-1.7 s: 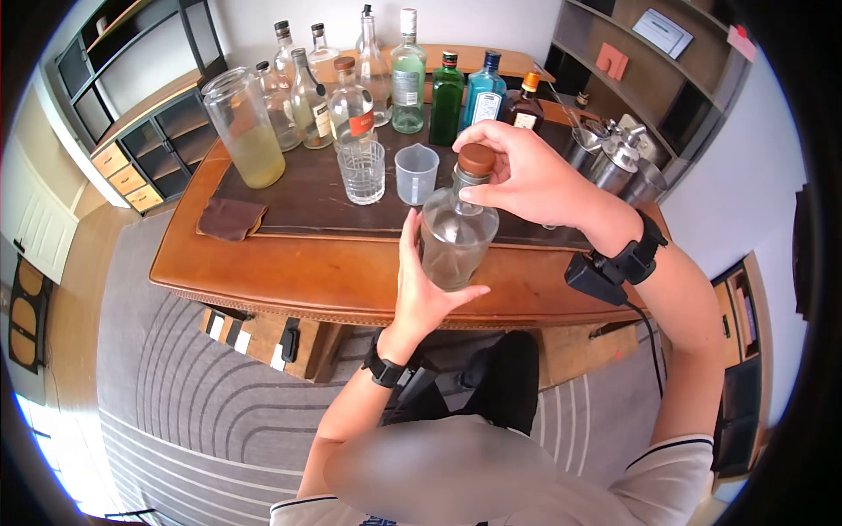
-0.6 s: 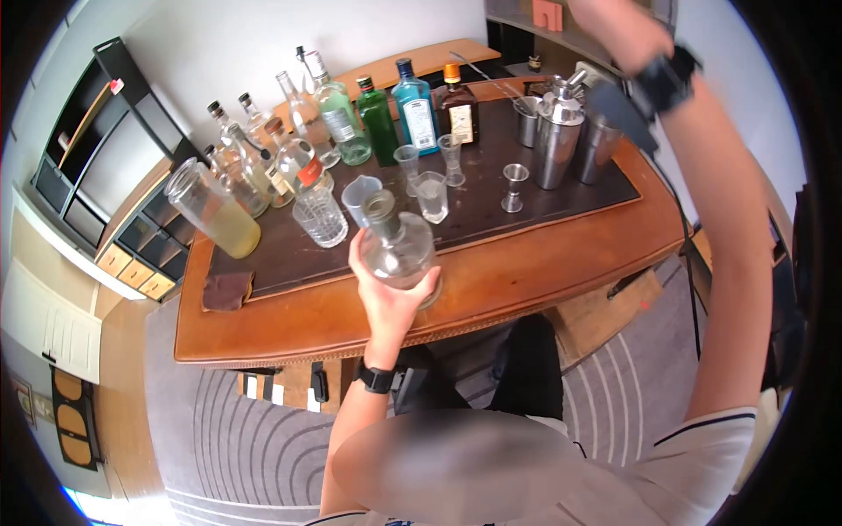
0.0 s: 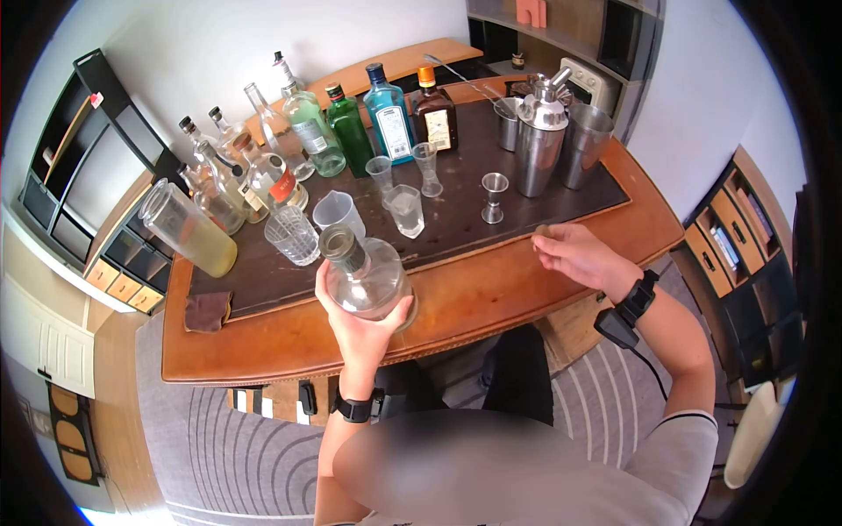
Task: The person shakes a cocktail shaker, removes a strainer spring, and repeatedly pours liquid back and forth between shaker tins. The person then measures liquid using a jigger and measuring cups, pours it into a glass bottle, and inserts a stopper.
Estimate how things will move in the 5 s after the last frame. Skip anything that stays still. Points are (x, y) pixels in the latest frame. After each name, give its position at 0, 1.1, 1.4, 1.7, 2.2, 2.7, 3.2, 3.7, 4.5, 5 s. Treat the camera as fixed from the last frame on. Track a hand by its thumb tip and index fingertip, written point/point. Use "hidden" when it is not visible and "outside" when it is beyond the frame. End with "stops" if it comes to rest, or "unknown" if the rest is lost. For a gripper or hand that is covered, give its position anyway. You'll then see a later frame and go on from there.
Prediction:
round clear glass bottle: (364, 277) (366, 274) (368, 276) (370, 271) (381, 259) (418, 241) (418, 240) (417, 241) hidden hidden
brown wooden cork stopper: (542, 234) (527, 215) stops
small square clear measuring glass: (405, 212) (405, 212) (406, 210) (408, 211) (413, 191) (428, 142) (419, 153) stops
left hand: (411, 300)/(321, 260) (412, 302)/(324, 259) (412, 302)/(326, 258) (414, 304)/(329, 255) (419, 298)/(345, 236) (444, 285)/(387, 209) stops
right hand: (536, 232)/(534, 244) (424, 239)/(430, 187) (404, 238)/(406, 187) (405, 237)/(403, 197) (407, 217)/(411, 177) (425, 179)/(432, 123) (418, 192)/(424, 119) (419, 190)/(422, 121) (430, 183)/(425, 117) (434, 180)/(424, 116)

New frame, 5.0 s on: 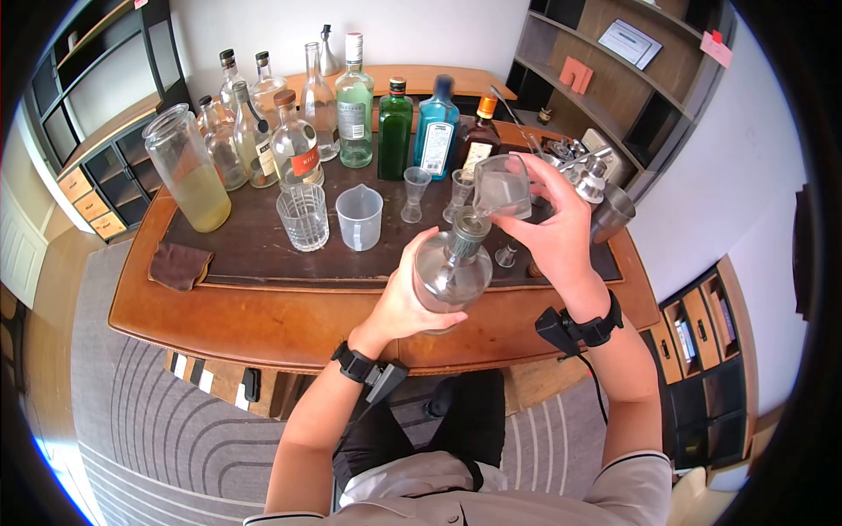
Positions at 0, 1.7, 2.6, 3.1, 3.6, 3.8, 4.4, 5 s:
right hand: (497, 215)/(513, 154) (499, 212)/(514, 153) (504, 213)/(513, 153) (507, 211)/(514, 153) (511, 211)/(514, 153) (512, 210)/(514, 155) (517, 212)/(516, 156) (521, 213)/(516, 155)

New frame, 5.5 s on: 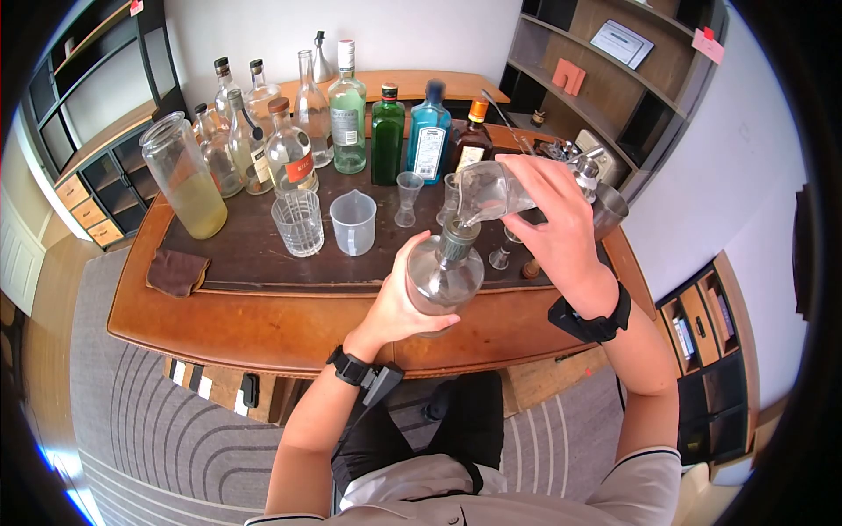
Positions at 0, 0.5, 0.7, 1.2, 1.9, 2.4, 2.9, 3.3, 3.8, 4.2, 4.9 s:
right hand: (511, 215)/(502, 158) (512, 214)/(501, 158) (512, 213)/(499, 156) (513, 214)/(498, 158) (515, 213)/(498, 158) (516, 209)/(497, 160) (516, 202)/(495, 162) (515, 198)/(488, 166) (508, 197)/(482, 169) (510, 189)/(486, 161) (515, 189)/(490, 164)

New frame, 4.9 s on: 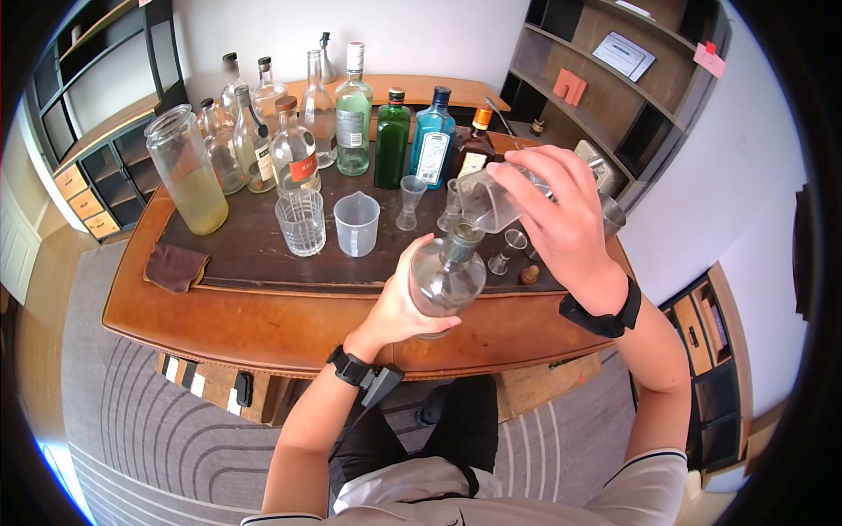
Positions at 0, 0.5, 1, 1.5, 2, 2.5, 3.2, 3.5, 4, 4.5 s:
round clear glass bottle: hidden hidden (446, 275) (425, 278) (402, 286) (408, 285) (415, 283) (417, 285) (417, 286) (418, 293)
brown wooden cork stopper: (529, 275) (529, 275) (529, 275) (529, 275) (529, 275) (529, 275) (553, 252) (470, 226) (430, 241) hidden
small square clear measuring glass: (492, 199) (496, 196) (491, 206) (479, 225) (457, 233) (461, 239) (461, 239) (461, 239) hidden hidden
right hand: (521, 195)/(499, 170) (526, 193)/(502, 163) (523, 205)/(503, 174) (464, 253)/(486, 201) (440, 250)/(464, 218) (532, 275)/(561, 254) (549, 263)/(558, 233) (482, 253)/(468, 201) (436, 265)/(403, 220) (381, 280)/(372, 244)

